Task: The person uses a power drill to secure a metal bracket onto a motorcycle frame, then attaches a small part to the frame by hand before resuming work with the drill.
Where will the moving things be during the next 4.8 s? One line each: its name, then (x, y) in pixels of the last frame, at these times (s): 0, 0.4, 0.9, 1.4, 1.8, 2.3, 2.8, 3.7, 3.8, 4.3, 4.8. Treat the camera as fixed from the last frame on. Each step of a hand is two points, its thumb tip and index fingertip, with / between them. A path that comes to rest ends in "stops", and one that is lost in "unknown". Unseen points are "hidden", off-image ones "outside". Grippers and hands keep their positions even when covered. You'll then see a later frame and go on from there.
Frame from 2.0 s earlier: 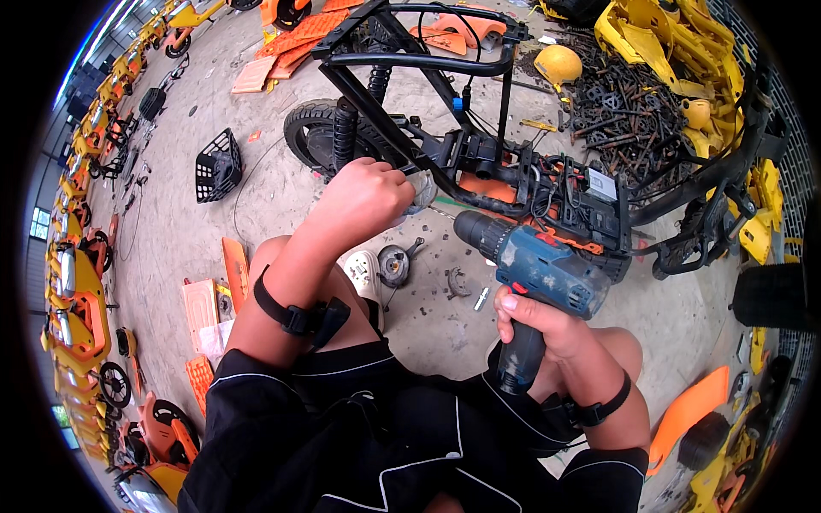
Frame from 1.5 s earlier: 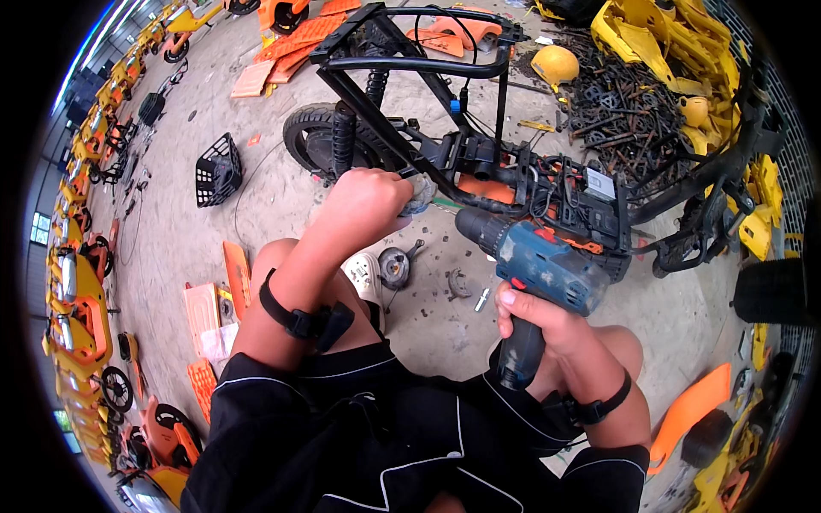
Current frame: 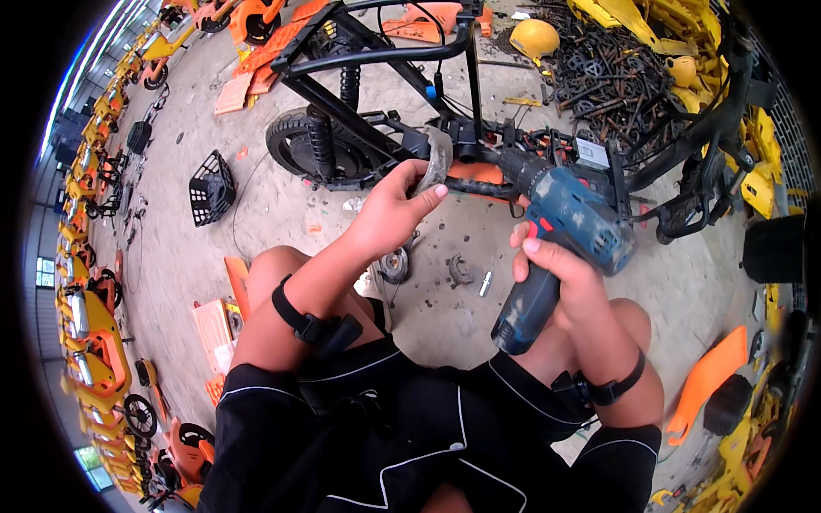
blue cordless drill: (564, 215) (538, 255) (515, 278) (509, 283) (510, 288) (532, 275) (577, 226) (556, 196) (545, 203) (516, 206) (514, 203)
curved metal brake shoe: (437, 156) (413, 152) (398, 152) (393, 151) (395, 151) (408, 147) (428, 161) (473, 191) (479, 192) stops
left hand: (446, 189)/(438, 178) (437, 184)/(434, 169) (429, 179)/(427, 161) (423, 181)/(420, 160) (420, 186)/(417, 164) (402, 179)/(419, 166) (438, 183)/(442, 178) (479, 198)/(476, 205) (483, 199)/(482, 203) (487, 201)/(488, 202) (488, 202)/(489, 203)
right hand: (530, 242)/(522, 204) (488, 291)/(490, 252) (472, 311)/(477, 257) (469, 321)/(476, 250) (469, 324)/(474, 256) (482, 314)/(487, 265) (527, 264)/(530, 231) (529, 222)/(527, 216) (518, 229)/(518, 223) (495, 230)/(498, 225) (493, 227)/(494, 223)

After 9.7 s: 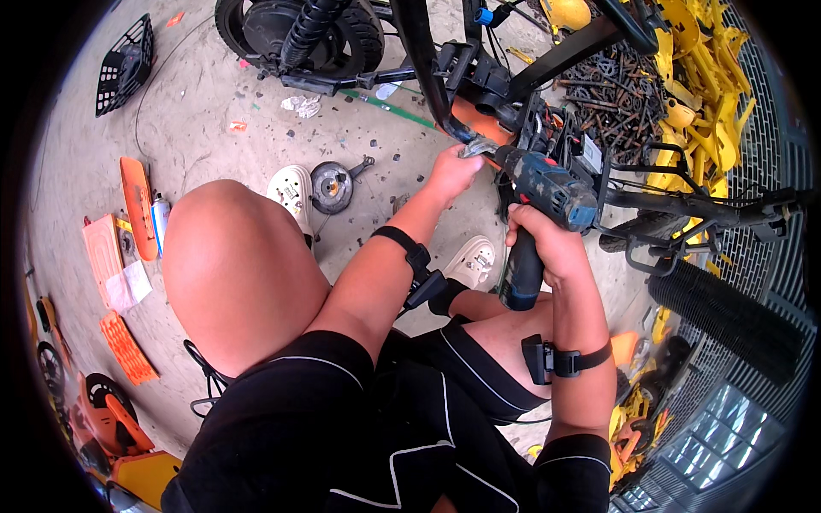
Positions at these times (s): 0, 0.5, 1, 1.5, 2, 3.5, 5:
blue cordless drill: (545, 189) (545, 189) (545, 189) (545, 188) (545, 189) (546, 185) (564, 199)
right hand: (514, 208)/(513, 212) (514, 207)/(513, 210) (515, 207)/(514, 208) (515, 207)/(513, 211) (515, 207)/(512, 212) (514, 205)/(514, 208) (535, 216)/(533, 205)

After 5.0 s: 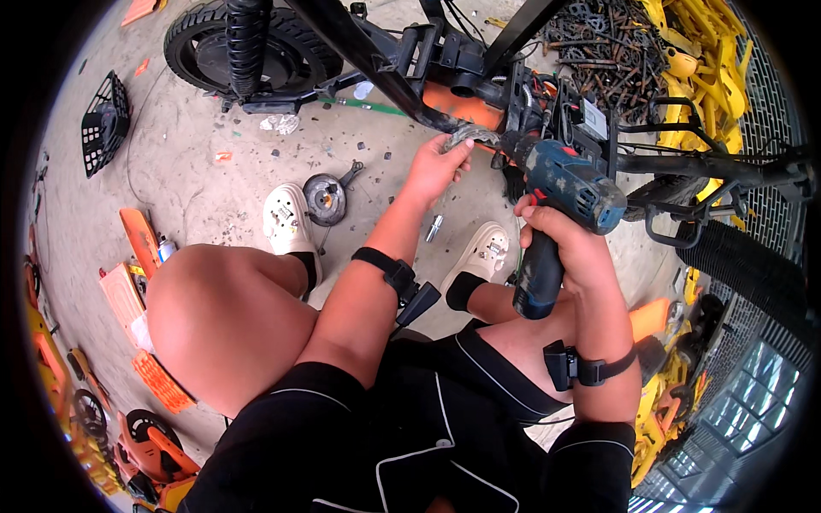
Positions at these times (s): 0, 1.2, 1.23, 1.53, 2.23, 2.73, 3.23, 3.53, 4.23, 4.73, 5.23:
blue cordless drill: (562, 183) (551, 170) (552, 170) (551, 160) (548, 154) (548, 148) stops
right hand: (530, 210)/(528, 195) (520, 204)/(518, 195) (520, 203)/(518, 195) (522, 198)/(518, 197) (519, 191)/(519, 195) (522, 190)/(522, 188) (524, 185)/(524, 186) stops

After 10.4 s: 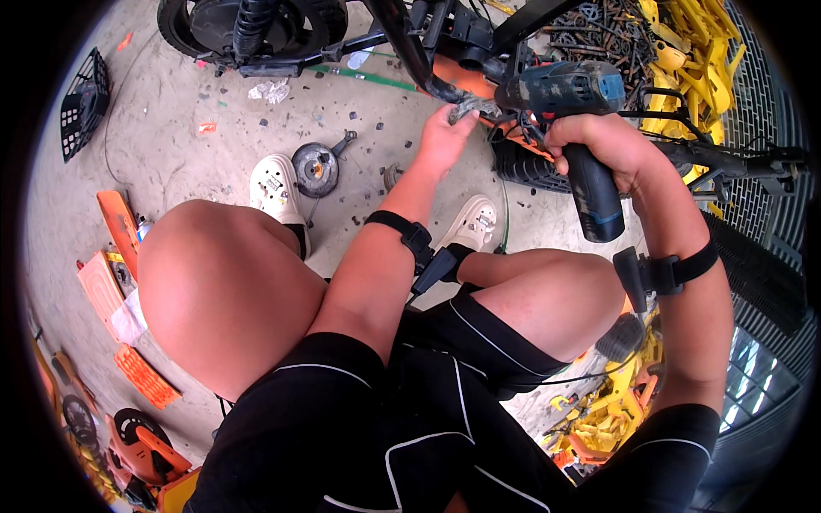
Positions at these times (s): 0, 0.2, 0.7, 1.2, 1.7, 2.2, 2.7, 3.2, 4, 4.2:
blue cordless drill: (562, 91) (561, 88) (559, 82) (556, 80) (555, 75) (556, 72) (548, 62) stops
right hand: (549, 138)/(548, 145) (548, 136)/(546, 143) (551, 131)/(552, 140) (553, 133)/(553, 137) (553, 132)/(554, 135) (552, 129)/(552, 134) (545, 112)/(549, 117) stops

